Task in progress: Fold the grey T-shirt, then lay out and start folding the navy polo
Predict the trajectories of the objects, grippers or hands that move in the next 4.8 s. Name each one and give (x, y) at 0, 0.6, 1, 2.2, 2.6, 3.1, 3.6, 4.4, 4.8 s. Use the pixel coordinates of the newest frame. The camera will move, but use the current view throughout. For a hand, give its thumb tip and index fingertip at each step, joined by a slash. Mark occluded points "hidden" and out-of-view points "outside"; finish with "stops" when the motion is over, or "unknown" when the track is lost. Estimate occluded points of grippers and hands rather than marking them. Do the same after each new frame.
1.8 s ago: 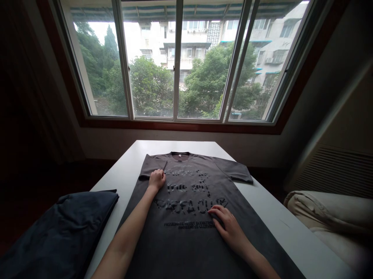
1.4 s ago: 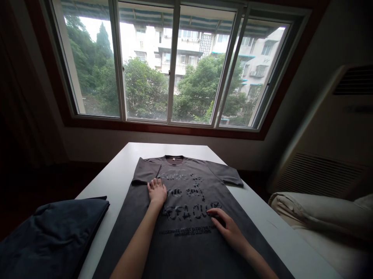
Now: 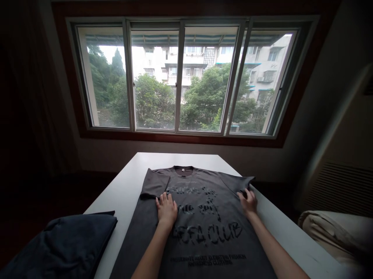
right hand: (239, 193)/(243, 190) (228, 199)/(228, 191) (226, 199)/(223, 186) (222, 182)/(226, 182) (212, 188)/(211, 181) (217, 188)/(216, 183) (216, 189)/(215, 185) (217, 198)/(219, 190) (223, 220)/(222, 208)

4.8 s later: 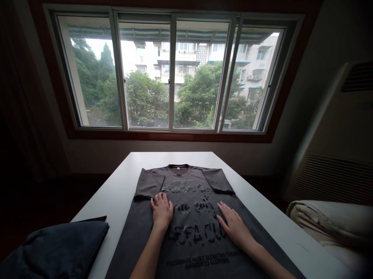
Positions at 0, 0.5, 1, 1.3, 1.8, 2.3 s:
left hand: (168, 202)/(166, 196) (168, 202)/(166, 196) (169, 203)/(167, 195) (169, 203)/(167, 195) (169, 203)/(168, 196) (138, 186)/(138, 183)
right hand: (218, 217)/(217, 205) (227, 228)/(223, 215) stops

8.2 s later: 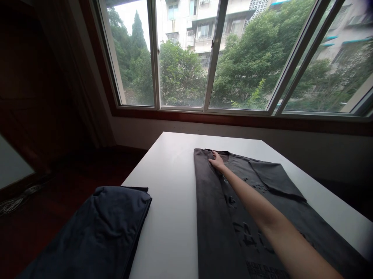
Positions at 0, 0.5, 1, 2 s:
grey T-shirt: (262, 244) hidden hidden outside
right hand: (210, 159)/(212, 151) (249, 224)/(243, 203) outside unknown

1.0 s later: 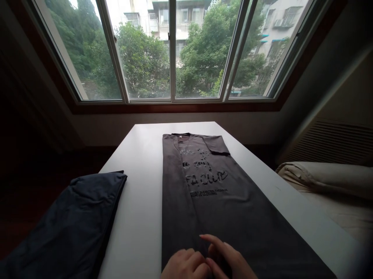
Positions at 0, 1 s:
right hand: (209, 261)/(199, 240) (216, 269)/(210, 250)

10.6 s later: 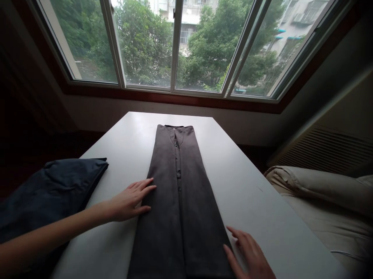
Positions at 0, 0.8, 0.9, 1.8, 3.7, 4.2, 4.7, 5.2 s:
grey T-shirt: (180, 180) (176, 178) (175, 178) (176, 186) hidden (176, 217) (180, 182) (178, 172)
left hand: (149, 209)/(156, 188) outside/(140, 271) outside/(138, 275) outside unknown

